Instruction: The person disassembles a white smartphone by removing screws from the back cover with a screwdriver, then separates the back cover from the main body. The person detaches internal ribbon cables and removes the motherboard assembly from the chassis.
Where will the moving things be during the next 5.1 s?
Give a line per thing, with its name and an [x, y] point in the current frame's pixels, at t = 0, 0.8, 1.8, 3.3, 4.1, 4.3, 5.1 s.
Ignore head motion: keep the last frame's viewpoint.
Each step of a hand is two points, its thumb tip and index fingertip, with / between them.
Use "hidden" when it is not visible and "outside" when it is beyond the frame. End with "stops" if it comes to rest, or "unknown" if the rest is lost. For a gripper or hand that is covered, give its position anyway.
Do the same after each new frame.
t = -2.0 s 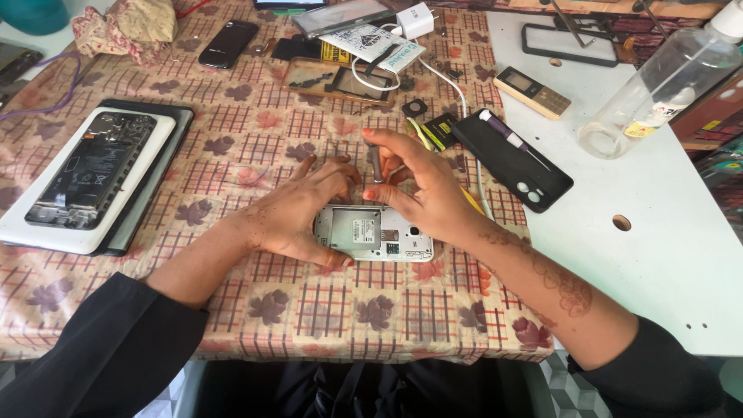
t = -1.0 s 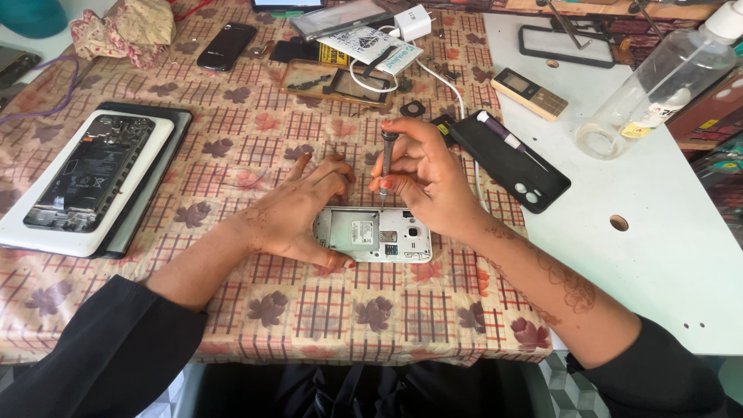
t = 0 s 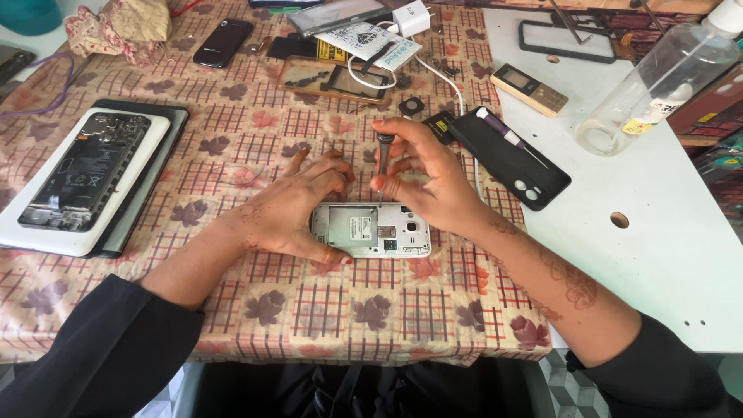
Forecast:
grey precision screwdriver: [383, 164] [386, 159] [384, 162] [378, 167] [372, 189] [373, 191] [369, 175]
left hand: [338, 266]/[342, 190] [340, 268]/[342, 192] [341, 268]/[343, 192] [348, 233]/[341, 218] [282, 211]/[270, 206] [277, 218]/[263, 211] [318, 266]/[332, 202]
right hand: [376, 183]/[377, 128] [382, 176]/[383, 119] [377, 179]/[379, 126] [378, 179]/[393, 124] [372, 192]/[366, 142] [371, 196]/[362, 147] [369, 188]/[390, 148]

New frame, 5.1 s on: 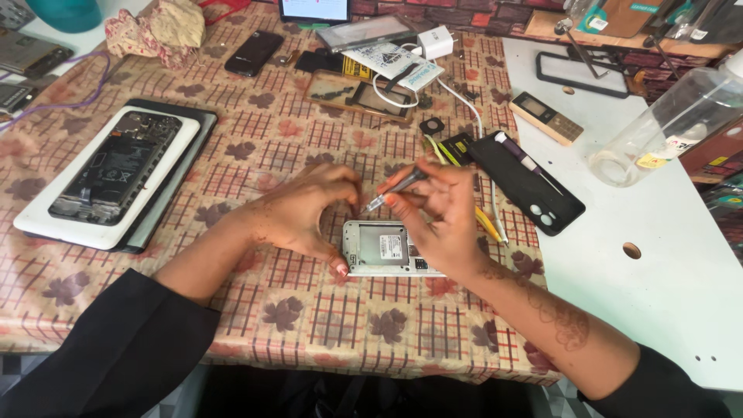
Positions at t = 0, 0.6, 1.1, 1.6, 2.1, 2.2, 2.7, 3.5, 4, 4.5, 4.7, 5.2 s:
grey precision screwdriver: [395, 189] [388, 195] [379, 192] [378, 176] [358, 189] [358, 188] [351, 185] [352, 185] [356, 185] stops
left hand: [336, 274]/[352, 212] [337, 276]/[348, 217] [336, 274]/[346, 215] [337, 276]/[344, 215] [335, 275]/[356, 207] [337, 276]/[359, 208] [334, 281]/[376, 187] [339, 280]/[366, 199] [336, 278]/[359, 199] [335, 267]/[361, 199] [336, 267]/[363, 196] [340, 250]/[354, 202]
right hand: [392, 201]/[418, 165] [386, 209]/[409, 175] [376, 206]/[393, 163] [374, 178]/[394, 136] [349, 201]/[360, 154] [351, 199]/[361, 153] [345, 204]/[348, 149] [347, 210]/[354, 151] [350, 204]/[357, 146] [351, 201]/[372, 136] [356, 195]/[367, 137] [355, 202]/[364, 148]

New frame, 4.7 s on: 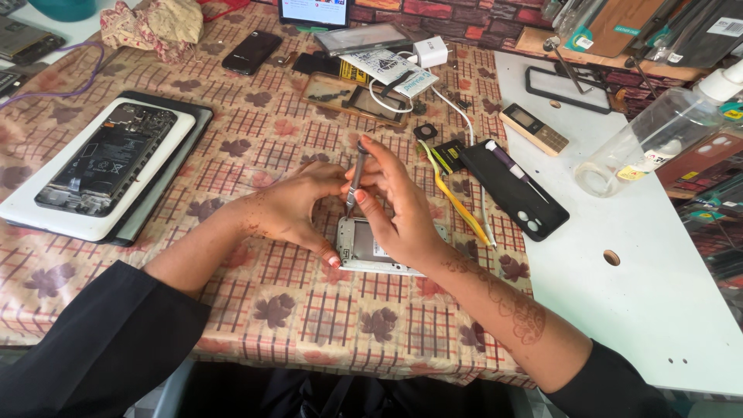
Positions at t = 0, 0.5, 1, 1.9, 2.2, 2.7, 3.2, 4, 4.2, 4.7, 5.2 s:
grey precision screwdriver: [355, 180] [357, 182] [365, 183] [357, 209] [355, 211] [355, 212] [356, 214] stops
left hand: [330, 266]/[360, 197] [334, 250]/[350, 203] [336, 225]/[345, 213] [293, 212]/[292, 200] [295, 217]/[290, 209] [297, 222]/[289, 212] [295, 219]/[289, 210] [291, 215]/[292, 206] [287, 223]/[297, 206] [289, 230]/[298, 215] [289, 229]/[301, 215]
right hand: [354, 195]/[367, 139] [353, 202]/[364, 150] [365, 197]/[380, 151] [358, 225]/[366, 167] [358, 227]/[364, 174] [359, 228]/[364, 176] [360, 229]/[366, 176] [357, 235]/[359, 187] stops

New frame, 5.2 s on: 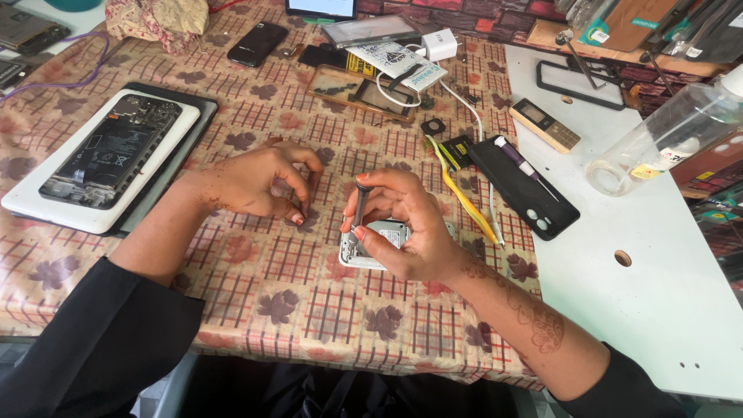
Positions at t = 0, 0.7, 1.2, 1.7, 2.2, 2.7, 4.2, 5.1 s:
grey precision screwdriver: [358, 214] [354, 218] [359, 231] [398, 218] [408, 250] [436, 324] [375, 215] [360, 221]
white smartphone back cover frame: [392, 244] [392, 244] [392, 244] [413, 243] [420, 258] [446, 284] [405, 219] [401, 228]
smartphone main body with blue circuit board: [391, 236] [391, 236] [391, 236] [402, 242] [417, 252] [430, 270] [398, 215] [391, 225]
left hand: [294, 223]/[306, 210] [292, 223]/[300, 208] [316, 236]/[330, 207] [360, 261]/[382, 248] [368, 295]/[385, 274] [379, 333]/[394, 300] [346, 251]/[361, 220] [348, 244]/[367, 221]
right hand: [360, 234]/[361, 182] [348, 239]/[356, 188] [364, 243]/[364, 209] [392, 240]/[412, 183] [404, 271]/[421, 219] [470, 323]/[425, 317] [375, 238]/[383, 188] [354, 244]/[347, 198]

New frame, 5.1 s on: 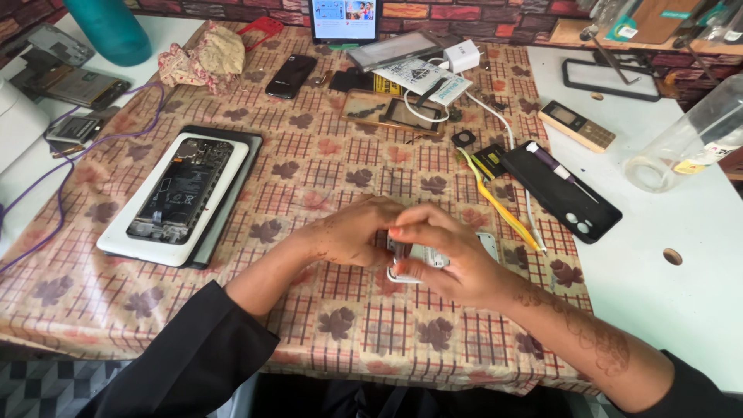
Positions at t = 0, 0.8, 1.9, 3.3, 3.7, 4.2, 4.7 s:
grey precision screwdriver: [401, 252] [402, 231] [412, 235] [426, 216] [434, 210] [451, 179] [470, 196]
white smartphone back cover frame: [440, 258] [443, 255] [444, 256] [429, 265] [427, 265] [426, 236] [423, 236]
smartphone main body with blue circuit board: [431, 257] [435, 251] [438, 254] [421, 265] [422, 265] [424, 241] [421, 241]
left hand: [388, 268]/[404, 246] [384, 261]/[392, 249] [387, 278]/[397, 255] [375, 266]/[396, 222] [375, 292]/[398, 258] [406, 288]/[398, 255] [370, 253]/[364, 231]
right hand: [396, 272]/[388, 234] [403, 257]/[399, 206] [406, 256]/[408, 207] [417, 228]/[425, 187] [424, 219]/[436, 178] [439, 186]/[455, 148] [472, 205]/[459, 176]

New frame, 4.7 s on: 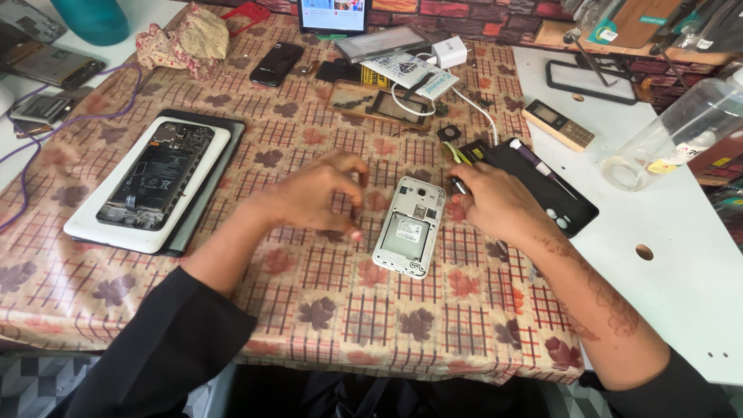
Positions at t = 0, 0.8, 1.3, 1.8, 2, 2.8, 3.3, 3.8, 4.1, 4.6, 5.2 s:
grey precision screwdriver: [460, 186] hidden hidden [496, 211] [496, 211] [496, 211] [496, 211] hidden hidden hidden hidden
white smartphone back cover frame: [410, 228] [411, 224] [410, 215] [393, 219] [394, 218] [394, 216] [397, 221] [397, 220] [394, 216] [347, 200] [350, 212]
smartphone main body with blue circuit board: [407, 232] [409, 229] [408, 226] [392, 237] [392, 236] [393, 234] [396, 235] [400, 230] [394, 233] [412, 240] [413, 243]
left hand: [356, 243]/[350, 220] [325, 229]/[332, 213] [357, 200]/[360, 184] [395, 229]/[398, 153] [382, 224]/[396, 148] [381, 215]/[391, 150] [380, 218]/[389, 156] [390, 210]/[397, 156] [373, 196]/[389, 152] [354, 167]/[355, 163] [355, 158]/[378, 153]
right hand: [459, 197]/[447, 167] [421, 227]/[425, 178] [416, 218]/[424, 153] [392, 224]/[395, 173] [396, 221]/[392, 186] [391, 228]/[401, 174] [395, 229]/[411, 170] [428, 228]/[418, 171] [426, 216]/[415, 182] [433, 209]/[416, 190] [410, 237]/[402, 202]

